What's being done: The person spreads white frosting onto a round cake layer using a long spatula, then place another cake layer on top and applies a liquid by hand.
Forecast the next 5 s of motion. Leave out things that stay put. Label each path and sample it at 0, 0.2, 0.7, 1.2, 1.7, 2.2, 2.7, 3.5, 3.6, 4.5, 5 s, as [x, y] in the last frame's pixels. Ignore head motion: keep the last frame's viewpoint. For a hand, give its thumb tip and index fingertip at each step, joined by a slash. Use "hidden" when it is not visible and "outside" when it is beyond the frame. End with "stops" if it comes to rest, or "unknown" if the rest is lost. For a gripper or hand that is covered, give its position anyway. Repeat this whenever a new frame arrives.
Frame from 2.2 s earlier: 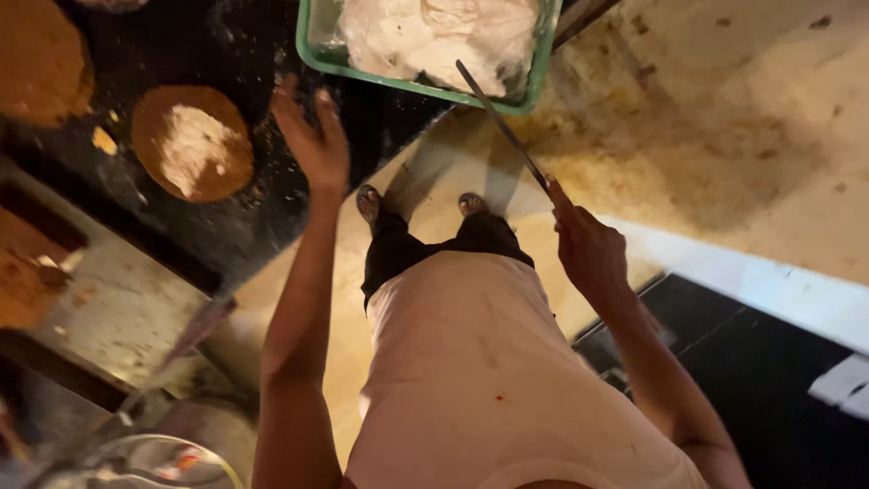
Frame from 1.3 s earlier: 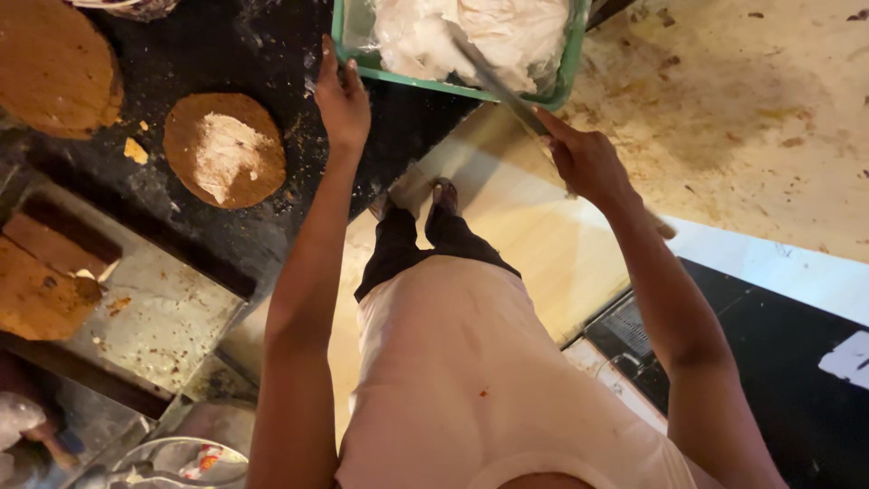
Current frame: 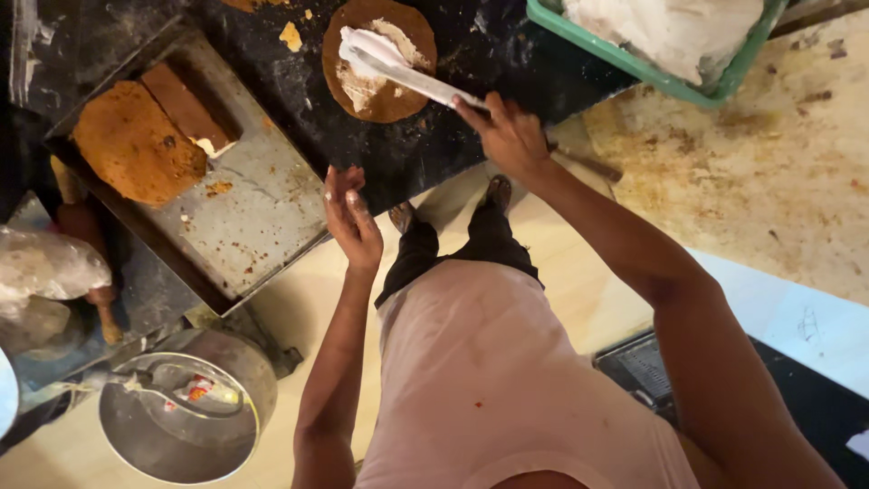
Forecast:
long metal spatula with wooden handle: [475, 105] [466, 147] [468, 100] [464, 103] [598, 162] [778, 166] [735, 131] [581, 145] [542, 142] [481, 108] [450, 100]
left hand: [352, 195]/[332, 169] [349, 188]/[329, 161] [345, 188]/[322, 163] [339, 192]/[315, 167] [413, 153]/[401, 122] [600, 10]/outside outside [406, 59]/[381, 19] [358, 109]/[329, 74] [317, 179]/[291, 154] [331, 182]/[305, 157]
right hand: [485, 127]/[454, 101] [474, 160]/[453, 132] [483, 121]/[452, 104] [476, 124]/[446, 103] [625, 223]/[615, 178] [787, 190]/[782, 139] [739, 149]/[745, 120] [601, 178]/[598, 144] [555, 167]/[546, 135] [485, 135]/[463, 110] [473, 126]/[454, 105]

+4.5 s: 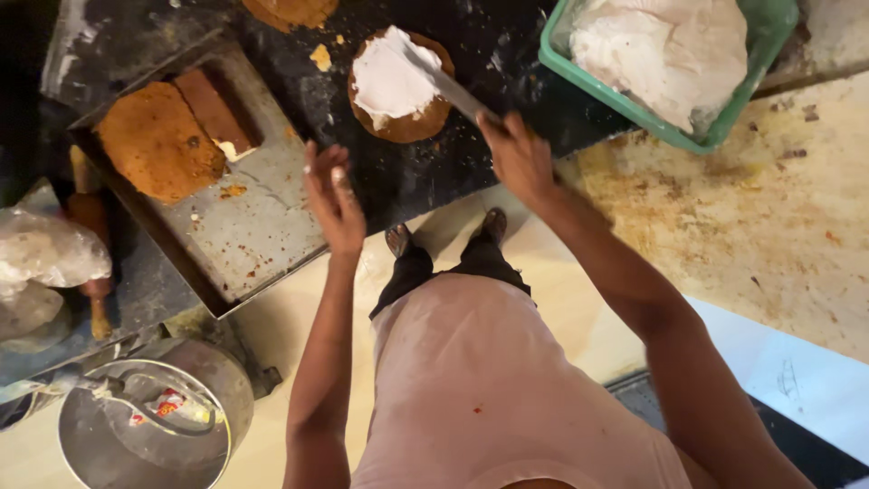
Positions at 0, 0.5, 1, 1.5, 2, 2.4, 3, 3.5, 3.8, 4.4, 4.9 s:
long metal spatula with wooden handle: [492, 122] [463, 113] [494, 144] [500, 127] [491, 105] [481, 103] [502, 119] [460, 109] [500, 154] [500, 154] [517, 117]
left hand: [334, 172]/[311, 145] [347, 176]/[323, 150] [338, 176]/[312, 152] [342, 171]/[316, 147] [347, 175]/[322, 151] [348, 177]/[321, 154] [346, 165]/[323, 138] [348, 162]/[326, 133] [347, 160]/[326, 132] stops
right hand: [493, 148]/[475, 123] [482, 139]/[466, 118] [509, 161]/[491, 138] [504, 153]/[488, 130] [503, 125]/[488, 99] [490, 123]/[466, 105] [505, 142]/[489, 119] [462, 135]/[457, 119] [498, 174]/[489, 146] [499, 181]/[496, 154] [517, 142]/[512, 112]

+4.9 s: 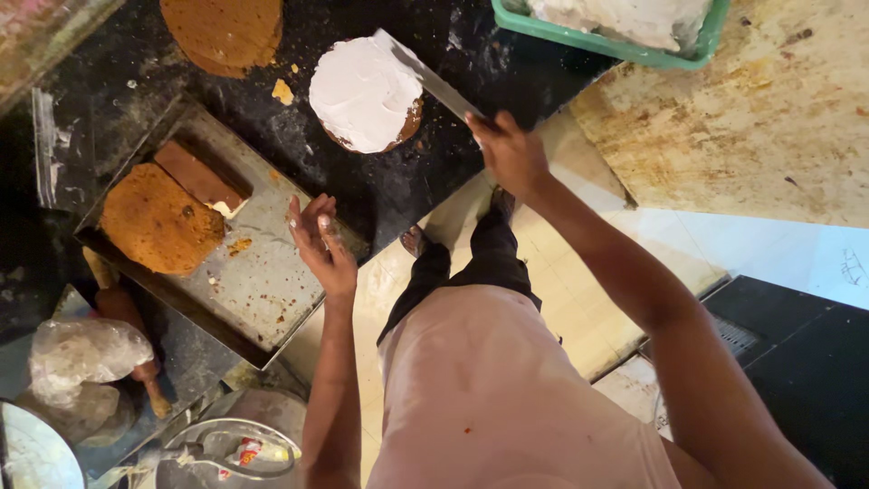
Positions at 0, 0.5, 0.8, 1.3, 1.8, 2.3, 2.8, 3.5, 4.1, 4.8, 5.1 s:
long metal spatula with wooden handle: [475, 120] [476, 168] [430, 181] [456, 174] [433, 70] [408, 106] [365, 212] [446, 105] outside outside outside
round brown cake layer, smooth top: [221, 27] [221, 27] [221, 27] [221, 27] [221, 27] [221, 27] [221, 27] [221, 27] [221, 27] [229, 10] [232, 6]
left hand: [323, 218]/[295, 195] [326, 203]/[299, 179] [331, 202]/[304, 177] [323, 216]/[295, 195] [458, 186]/[455, 169] [439, 226]/[447, 241] [385, 310]/[392, 315] [466, 189]/[469, 172] [273, 140]/[263, 124] [201, 25]/[197, 22] [215, 41]/[200, 29]
right hand: [483, 144]/[468, 118] [484, 187]/[466, 162] [438, 198]/[425, 181] [461, 189]/[448, 169] [441, 105]/[428, 103] [403, 88]/[394, 86] [370, 49]/[365, 51] [440, 136]/[433, 110] [488, 18]/outside outside [261, 17]/outside

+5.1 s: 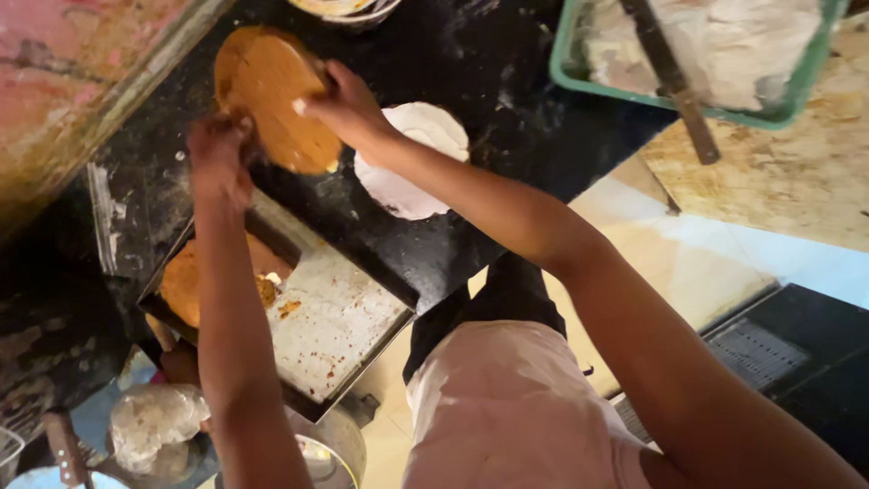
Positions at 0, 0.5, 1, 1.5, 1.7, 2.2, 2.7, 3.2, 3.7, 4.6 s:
round brown cake layer, smooth top: [278, 101] [538, 36] outside stops
round brown cake layer, chipped edge: hidden [307, 81] [282, 102] [284, 103] [248, 95] [285, 187] [297, 218] [298, 237] [258, 239] [262, 102]
small white plastic bucket of syrup: [344, 9] [344, 9] [344, 9] [344, 9] [344, 9] [344, 9] [344, 9] outside [362, 217] [362, 217]
left hand: [254, 122]/[239, 111] [486, 42]/[456, 29] [235, 100]/[217, 83] [248, 112]/[224, 97] [221, 116]/[190, 99] [244, 225]/[235, 174] [251, 277]/[243, 207] [259, 288]/[261, 224] [190, 306]/[166, 241] [180, 146]/[192, 74]
right hand: [303, 104]/[311, 77] [556, 1]/outside [318, 104]/[314, 64] [287, 75]/[282, 53] [258, 78]/[252, 44] [355, 189]/[328, 203] [331, 190]/[290, 143] [381, 63]/[352, 48] [346, 72]/[354, 67] [315, 76]/[311, 54]

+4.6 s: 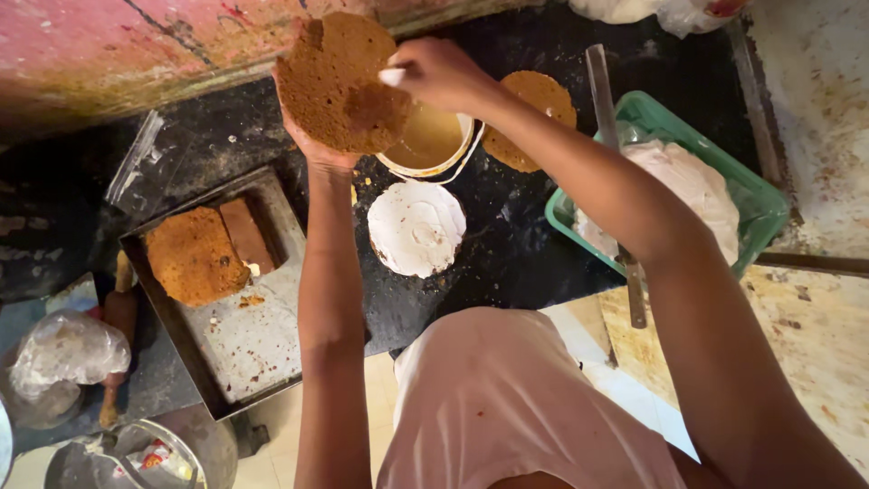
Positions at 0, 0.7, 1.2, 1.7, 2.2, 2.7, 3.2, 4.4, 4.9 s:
round brown cake layer, chipped edge: [345, 84] [384, 89] [397, 104] [384, 182] [401, 216] [395, 217] [430, 217] stops
left hand: [277, 78]/[315, 42] [303, 64]/[345, 12] [321, 81]/[362, 45] [311, 180]/[343, 145] [336, 212]/[362, 189] [329, 225]/[333, 188] [347, 223]/[351, 198] [360, 250]/[375, 214] [376, 189]/[392, 164]
right hand: [388, 85]/[392, 74] [411, 82]/[408, 57] [419, 94]/[414, 75] [406, 171]/[400, 145] [420, 212]/[427, 180] [418, 200]/[410, 171] [402, 126]/[406, 118] [408, 225]/[408, 243] [437, 167]/[434, 152]

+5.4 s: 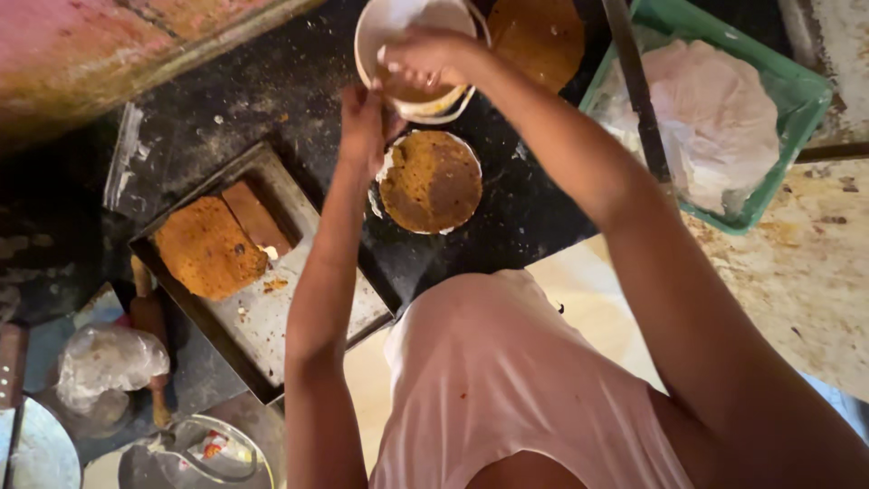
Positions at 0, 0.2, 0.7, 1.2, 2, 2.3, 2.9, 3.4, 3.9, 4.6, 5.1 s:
small white plastic bucket of syrup: [415, 54] [416, 52] [390, 98] stops
small yellow cake scrap: [333, 178] [333, 178] [333, 178] [333, 178] [333, 178] [333, 178] [350, 177] [362, 176] [369, 182] stops
left hand: [376, 82]/[377, 87] [359, 61]/[371, 69] [347, 176]/[387, 150] [333, 189]/[365, 149] [325, 212]/[347, 171] [343, 205]/[363, 166] [338, 168]/[326, 145] [364, 180]/[364, 168] [311, 195]/[328, 168] [322, 196]/[339, 152] [308, 203]/[334, 162]
right hand: [391, 66]/[402, 81] [392, 96]/[401, 112] [398, 138]/[400, 156] [414, 17]/[420, 18] [379, 55]/[402, 63] [381, 166]/[385, 183] [410, 179]/[408, 183] [418, 172]/[414, 175] [395, 193]/[378, 177] [387, 61]/[390, 53] [372, 83]/[381, 89]

